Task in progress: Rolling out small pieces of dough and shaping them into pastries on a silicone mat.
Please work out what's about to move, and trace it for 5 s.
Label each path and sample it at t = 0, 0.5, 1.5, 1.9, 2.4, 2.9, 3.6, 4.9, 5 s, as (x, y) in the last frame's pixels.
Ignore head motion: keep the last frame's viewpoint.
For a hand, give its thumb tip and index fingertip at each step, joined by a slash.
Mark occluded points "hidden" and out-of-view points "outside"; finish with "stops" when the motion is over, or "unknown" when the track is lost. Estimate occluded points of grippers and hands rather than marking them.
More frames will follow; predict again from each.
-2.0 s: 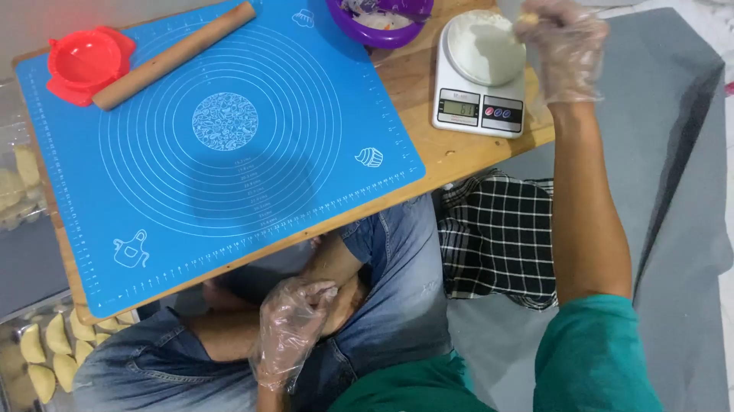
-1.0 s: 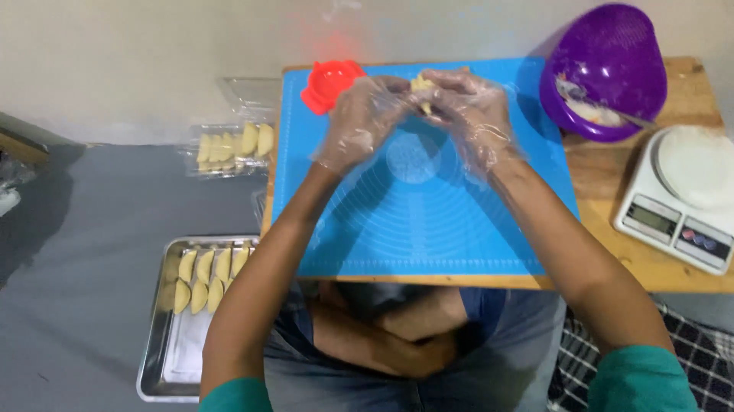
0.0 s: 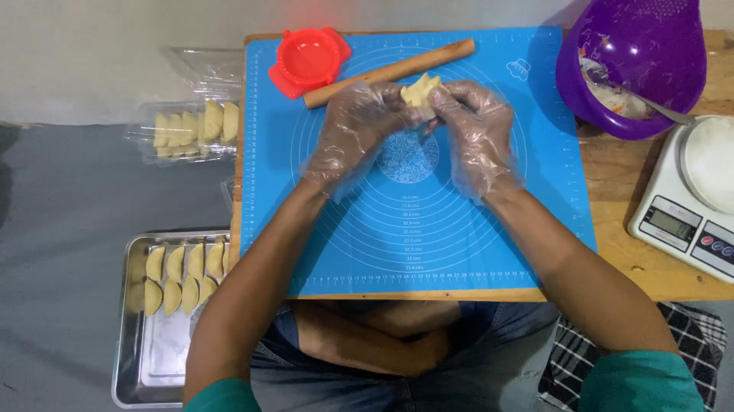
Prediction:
pale yellow piece of dough: (421, 92) (412, 116) (422, 106) (418, 105) (426, 97) (413, 105) (421, 108) (410, 117) (406, 120)
left hand: (443, 115)/(428, 103) (409, 93)/(394, 135) (411, 86)/(410, 110) (408, 99)/(413, 97) (441, 113)/(435, 123) (392, 87)/(394, 102) (442, 99)/(387, 122) (402, 92)/(402, 100) (395, 94)/(387, 111)
right hand: (430, 85)/(431, 94) (406, 128)/(422, 111) (437, 92)/(428, 91) (404, 118)/(419, 92) (443, 89)/(435, 107) (429, 102)/(424, 109) (435, 100)/(430, 103) (408, 123)/(421, 96) (412, 116)/(412, 113)

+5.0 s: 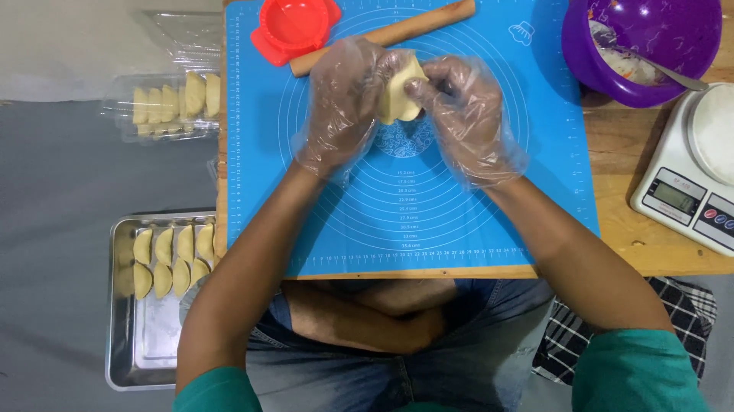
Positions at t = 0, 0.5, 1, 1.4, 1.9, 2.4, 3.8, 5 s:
pale yellow piece of dough: (401, 88) (410, 75) (401, 96) (410, 76) (399, 92) (405, 89) (410, 67) (405, 73)
left hand: (390, 58)/(381, 79) (412, 59)/(410, 84) (380, 49)/(397, 36) (406, 56)/(403, 92) (366, 48)/(389, 40) (394, 49)/(377, 70) (394, 59)/(373, 77) (389, 40)/(386, 83)
right hand: (408, 83)/(408, 79) (432, 68)/(422, 73) (410, 85)/(403, 88) (439, 58)/(410, 77) (412, 80)/(412, 100) (401, 94)/(418, 59) (436, 60)/(420, 84) (412, 79)/(405, 91)

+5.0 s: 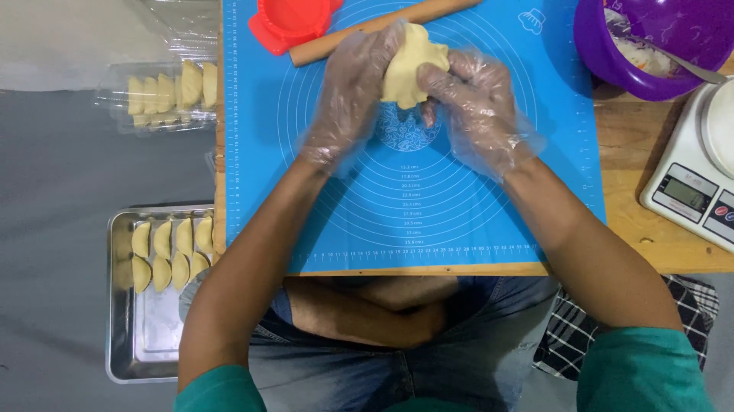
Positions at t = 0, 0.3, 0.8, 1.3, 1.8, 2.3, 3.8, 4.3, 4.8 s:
pale yellow piece of dough: (412, 65) (417, 53) (409, 67) (410, 57) (411, 79) (409, 64) (413, 49) (420, 74) (409, 72)
left hand: (396, 29)/(392, 75) (414, 47)/(417, 74) (388, 55)/(405, 35) (400, 42)/(380, 76) (398, 47)/(390, 75) (372, 4)/(417, 63) (381, 29)/(393, 70) (396, 51)/(419, 42) (408, 56)/(405, 51)
right hand: (419, 71)/(410, 84) (430, 60)/(419, 67) (424, 67)/(426, 76) (435, 64)/(426, 62) (427, 61)/(423, 90) (425, 66)/(413, 67) (439, 51)/(415, 67) (404, 82)/(419, 74) (403, 79)/(412, 98)

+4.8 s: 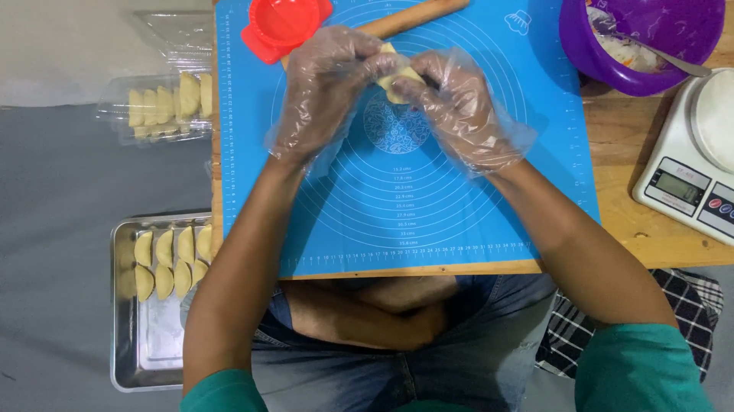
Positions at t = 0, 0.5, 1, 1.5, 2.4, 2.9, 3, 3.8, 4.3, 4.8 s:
pale yellow piece of dough: (397, 76) (388, 74) (407, 65) (404, 65) (401, 55) (402, 58) (406, 60) (404, 46) (402, 53) (417, 56)
left hand: (395, 61)/(391, 56) (380, 28)/(396, 58) (392, 35)/(404, 76) (405, 60)/(407, 53) (385, 33)/(411, 44) (384, 38)/(399, 39) (391, 38)/(408, 33) (410, 51)/(401, 25) (389, 42)/(405, 31) (394, 37)/(406, 31)
right hand: (391, 82)/(401, 101) (392, 103)/(382, 77) (402, 82)/(438, 61) (392, 80)/(403, 47) (418, 60)/(415, 49) (418, 62)/(424, 50) (425, 59)/(438, 41) (410, 62)/(415, 45) (411, 63)/(407, 52) (434, 43)/(426, 44)

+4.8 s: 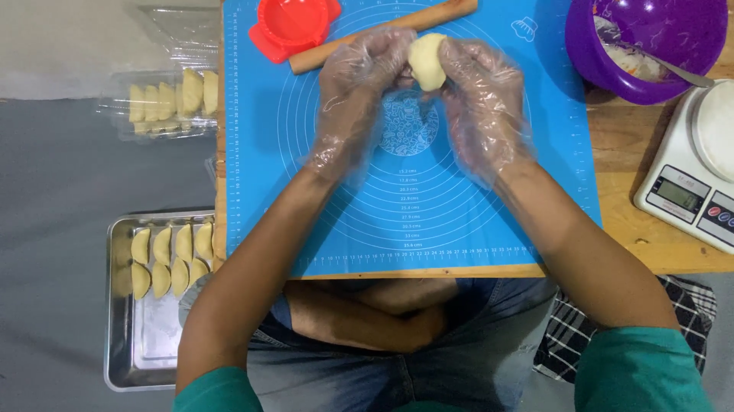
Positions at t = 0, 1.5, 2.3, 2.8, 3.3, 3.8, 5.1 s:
pale yellow piece of dough: (427, 61) (419, 67) (414, 75) (428, 87) (419, 73) (417, 68) (425, 69)
left hand: (406, 41)/(416, 36) (408, 54)/(438, 59) (412, 60)/(429, 60) (437, 79)/(442, 69) (414, 62)/(419, 37) (410, 54)/(414, 74) (428, 55)/(428, 62)
right hand: (445, 48)/(435, 49) (408, 91)/(411, 76) (397, 89)/(421, 45) (407, 84)/(418, 68) (401, 78)/(424, 48) (407, 83)/(431, 51) (416, 71)/(429, 55)

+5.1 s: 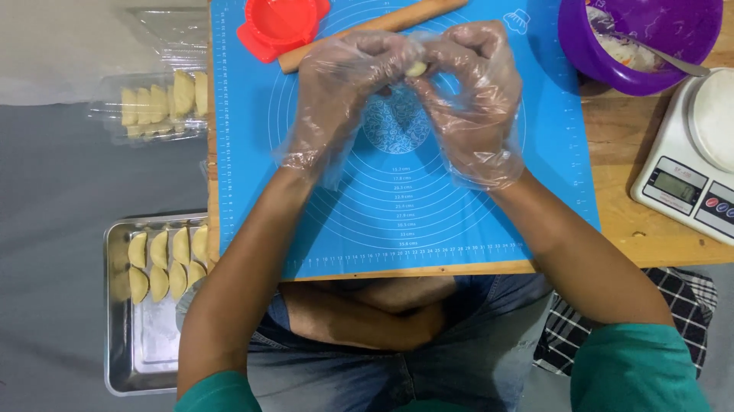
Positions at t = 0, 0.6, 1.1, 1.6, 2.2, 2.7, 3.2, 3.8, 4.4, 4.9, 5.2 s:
pale yellow piece of dough: (416, 64) (408, 63) (405, 61) (404, 70) (408, 68) (404, 69) (408, 75) (405, 66) (396, 61) (406, 70) (401, 61)
left hand: (418, 50)/(419, 57) (398, 52)/(402, 42) (397, 49)/(407, 59) (403, 52)/(408, 59) (404, 53)/(413, 73) (403, 50)/(421, 50) (410, 56)/(436, 66) (396, 46)/(402, 30) (388, 38)/(395, 56) (404, 52)/(406, 54) (393, 35)/(403, 55)
right hand: (408, 67)/(420, 50) (392, 75)/(418, 48) (395, 78)/(419, 36) (402, 80)/(421, 51) (399, 75)/(417, 47) (387, 81)/(409, 51) (394, 81)/(407, 59) (395, 75)/(412, 50) (384, 83)/(417, 28) (402, 74)/(412, 43) (386, 91)/(423, 28)

